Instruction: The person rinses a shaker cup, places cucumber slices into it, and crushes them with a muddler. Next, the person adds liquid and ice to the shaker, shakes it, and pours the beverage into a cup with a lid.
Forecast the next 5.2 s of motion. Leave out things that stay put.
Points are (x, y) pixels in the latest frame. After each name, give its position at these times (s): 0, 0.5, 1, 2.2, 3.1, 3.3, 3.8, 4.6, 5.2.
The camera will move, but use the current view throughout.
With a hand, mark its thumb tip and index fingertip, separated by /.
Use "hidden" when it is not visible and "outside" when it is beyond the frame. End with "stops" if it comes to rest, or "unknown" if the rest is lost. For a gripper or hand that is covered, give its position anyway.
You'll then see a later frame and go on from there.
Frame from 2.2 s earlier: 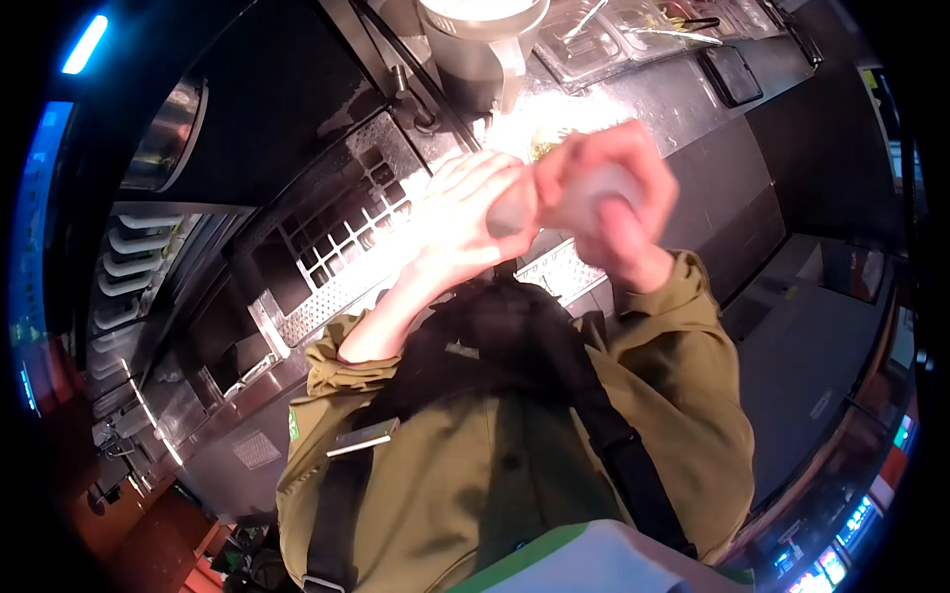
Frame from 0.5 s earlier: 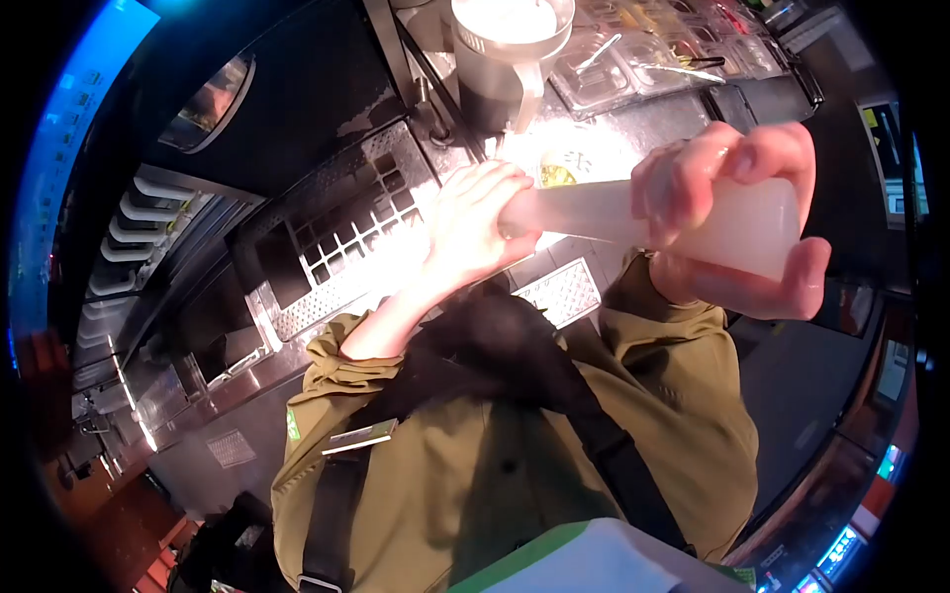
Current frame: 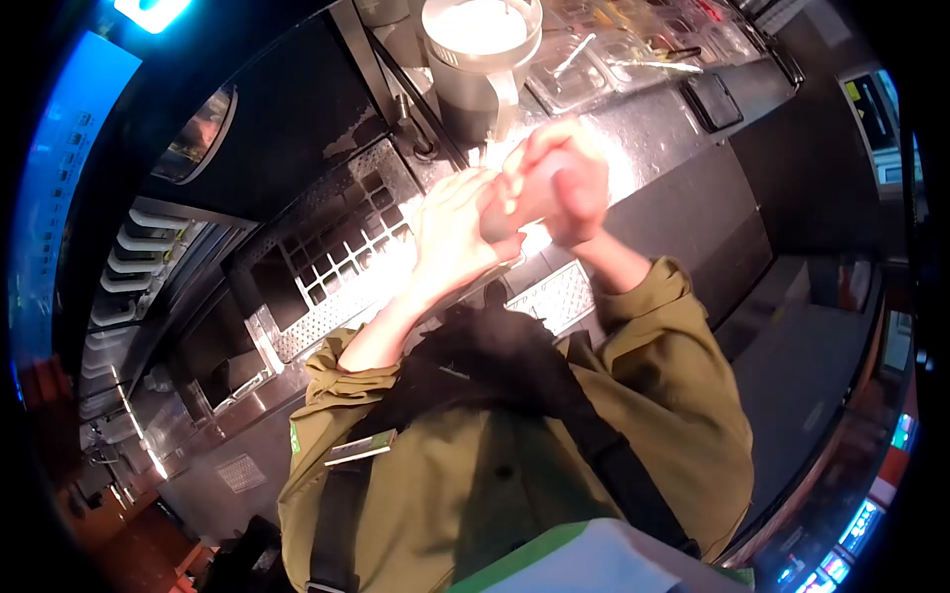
clear shaker cup: (500, 222) (495, 223) (396, 243) (502, 218) (548, 177) (548, 177) (500, 211) (538, 179) (309, 190)
frosted plastic muddler: (534, 193) (675, 216) (442, 172) hidden hidden hidden hidden hidden hidden
clear plastic tub with snowflake logo: (549, 166) (549, 166) (549, 166) (608, 148) (605, 54) (607, 58) (592, 73) (635, 91) (572, 166)
green cucumber slices: (536, 187) (536, 187) (536, 187) (611, 129) (556, 126) hidden hidden hidden hidden
left hand: (511, 237)/(505, 193) (507, 251)/(488, 171) (393, 253)/(317, 235) (516, 265)/(454, 156) (590, 184)/(518, 73) (590, 188)/(521, 74) (570, 201)/(525, 86) (570, 218)/(493, 94) (287, 167)/(227, 152)
right hand: (573, 174)/(538, 152) (891, 331)/(868, 220) (423, 208)/(403, 144) (644, 201)/(647, 202) (638, 176)/(655, 164) (638, 185)/(653, 176) (641, 199)/(633, 191) (686, 165)/(668, 157) (617, 171)/(606, 182)

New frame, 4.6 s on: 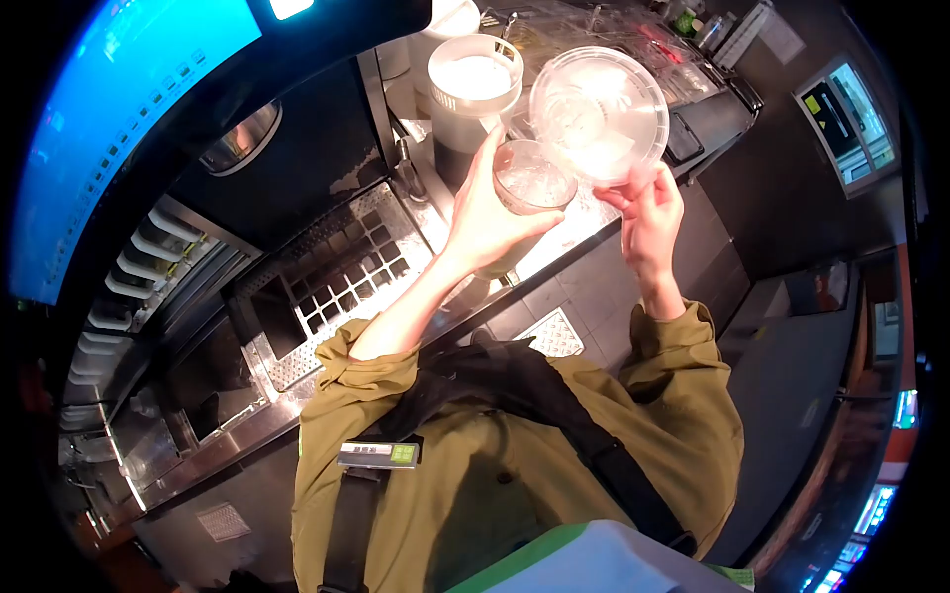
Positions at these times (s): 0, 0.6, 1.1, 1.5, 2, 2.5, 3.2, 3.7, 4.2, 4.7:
clear shaker cup: (525, 200) (323, 213) (288, 186) (288, 189) (295, 201) (310, 206) (311, 205) (317, 210) stops
clear plastic tub with snowflake logo: (597, 116) (552, 199) (548, 197) (548, 197) (548, 197) (548, 197) (548, 197) (548, 197) (545, 195) (394, 316)
left hand: (555, 220)/(492, 128) (314, 183)/(256, 166) (285, 155)/(231, 135) (287, 158)/(231, 136) (299, 171)/(231, 160) (328, 185)/(250, 202) (329, 186)/(253, 203) (310, 248)/(278, 264) (457, 300)/(453, 289) (371, 404)/(375, 388)
right hand: (640, 169)/(627, 167) (591, 202)/(582, 213) (214, 107)/(236, 28) (378, 266)/(417, 224) (491, 287)/(490, 285) (501, 285)/(503, 282) (501, 289)/(501, 284) (621, 222)/(619, 222) (591, 197)/(587, 198) (444, 327)/(453, 324)

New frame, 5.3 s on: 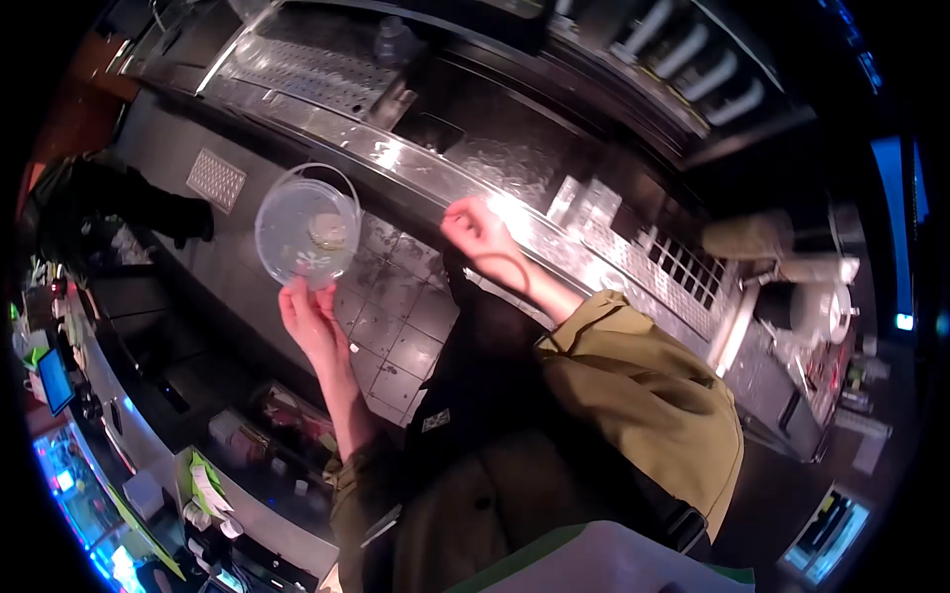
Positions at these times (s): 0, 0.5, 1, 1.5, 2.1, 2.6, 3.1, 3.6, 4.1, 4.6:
clear plastic tub with snowflake logo: (307, 233) (293, 60) (305, 47) stops
metal ice scoop: hidden hidden (489, 127) (471, 160) (496, 117) (622, 210) (718, 345) (723, 343) (747, 332) (764, 320)
left hand: (297, 280)/(301, 279) (268, 76)/(272, 84) (239, 166)/(239, 175) (374, 363)/(376, 368) (351, 261)/(352, 261) (455, 112)/(459, 100) (758, 233)/(767, 191) (779, 263)/(801, 208) stops
right hand: (445, 228)/(449, 214) (423, 147)/(434, 144) (497, 132)/(506, 132) (469, 128)/(477, 131) (514, 137)/(510, 136) (642, 241)/(630, 240) (724, 375)/(714, 377) (731, 370)/(722, 371) (756, 362)/(749, 354) (770, 348)/(764, 342)

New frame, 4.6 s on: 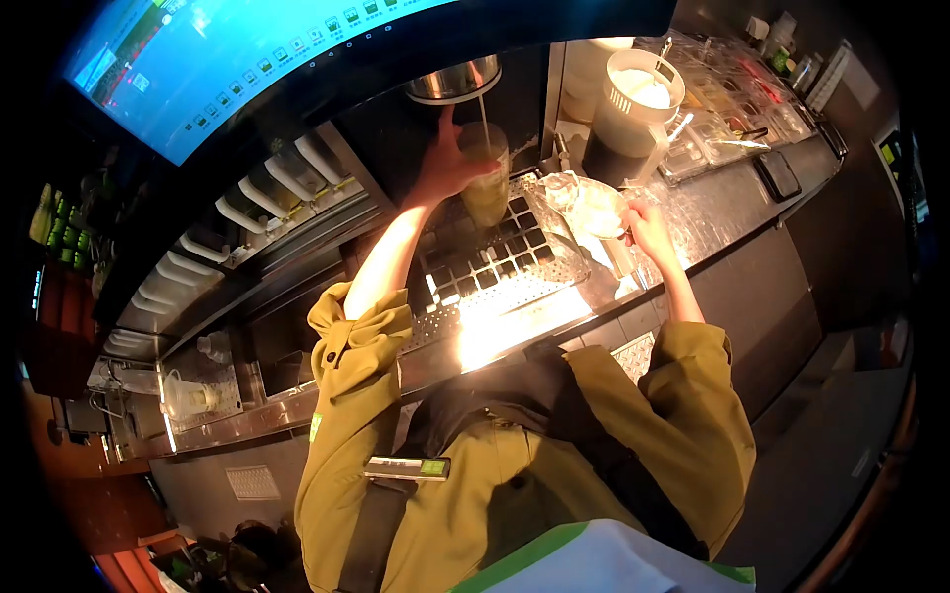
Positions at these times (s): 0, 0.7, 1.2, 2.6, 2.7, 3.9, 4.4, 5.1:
clear shaker cup: (482, 175) (486, 172) (486, 174) (466, 198) (425, 220) (192, 411) (187, 396) (189, 403)
metal ice scoop: (588, 205) (579, 166) (545, 130) (560, 133) (538, 156) hidden hidden hidden
clear domed shaker lid: (214, 345) (214, 345) (214, 345) hidden hidden (210, 346) (147, 401) (155, 400)
left hand: (496, 167)/(448, 105) (502, 166)/(447, 109) (502, 177)/(443, 107) (479, 210)/(410, 173) (435, 236)/(354, 204) (181, 419)/(156, 424) (175, 414)/(149, 416) (173, 427)/(160, 427)
right hand: (626, 213)/(618, 214) (618, 163)/(617, 173) (592, 103)/(594, 104) (604, 118)/(614, 130) (580, 144)/(590, 148) (206, 356)/(201, 335) (146, 411)/(137, 396) (143, 411)/(144, 385)

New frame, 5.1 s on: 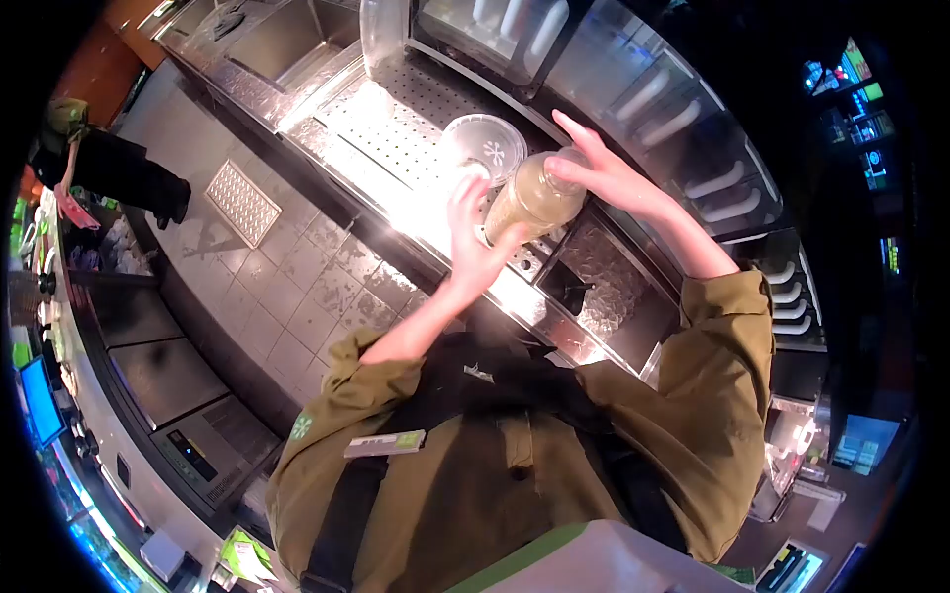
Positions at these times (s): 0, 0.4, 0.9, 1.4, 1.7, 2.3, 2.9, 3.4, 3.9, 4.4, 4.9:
clear shaker cup: (522, 208) (527, 259) (740, 461) (703, 551) (701, 535) (698, 545) (657, 591) (662, 578) (650, 536) (642, 573) (680, 572)
clear domed shaker lid: (560, 176) (571, 321) outside outside outside outside outside outside outside outside outside
left hand: (526, 234)/(474, 178) (497, 212)/(527, 217) (802, 463)/(813, 412) (765, 564)/(796, 499) (777, 462)/(779, 433) (773, 483)/(769, 480) outside/(763, 571) outside/(747, 532) outside/(731, 548) outside/(726, 543) outside/(772, 547)
right hand: (555, 167)/(553, 125) (547, 343)/(568, 266) (586, 513)/(651, 499) (597, 568)/(632, 559) (575, 591)/(639, 579) (581, 581)/outside (545, 566)/outside (535, 575)/outside (600, 532)/(611, 515) (554, 592)/(541, 542) (541, 555)/(581, 554)

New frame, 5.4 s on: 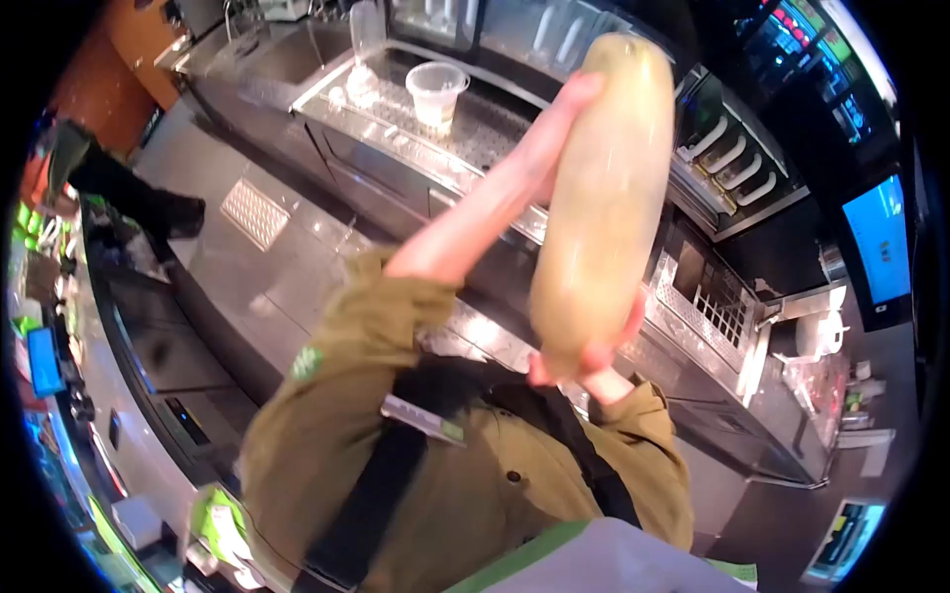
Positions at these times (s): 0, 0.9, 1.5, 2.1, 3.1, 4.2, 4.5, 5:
clear shaker cup: (609, 185) (634, 142) (680, 179) (557, 76) (324, 43) (313, 34) (314, 46) (290, 33)
clear domed shaker lid: (573, 341) (623, 290) (663, 303) (561, 247) (293, 159) (296, 138) (294, 153) (276, 138)
left hand: (600, 73)/(635, 96) (621, 56)/(644, 74) (703, 87)/(719, 100) outside (303, 3)/outside outside (279, 16)/outside outside
right hand: (523, 357)/(602, 305) (573, 309)/(598, 317) (595, 305)/(626, 320) (500, 266)/(523, 277) (292, 185)/(285, 163) (290, 182)/(288, 145) (293, 201)/(286, 156) (283, 194)/(260, 184)

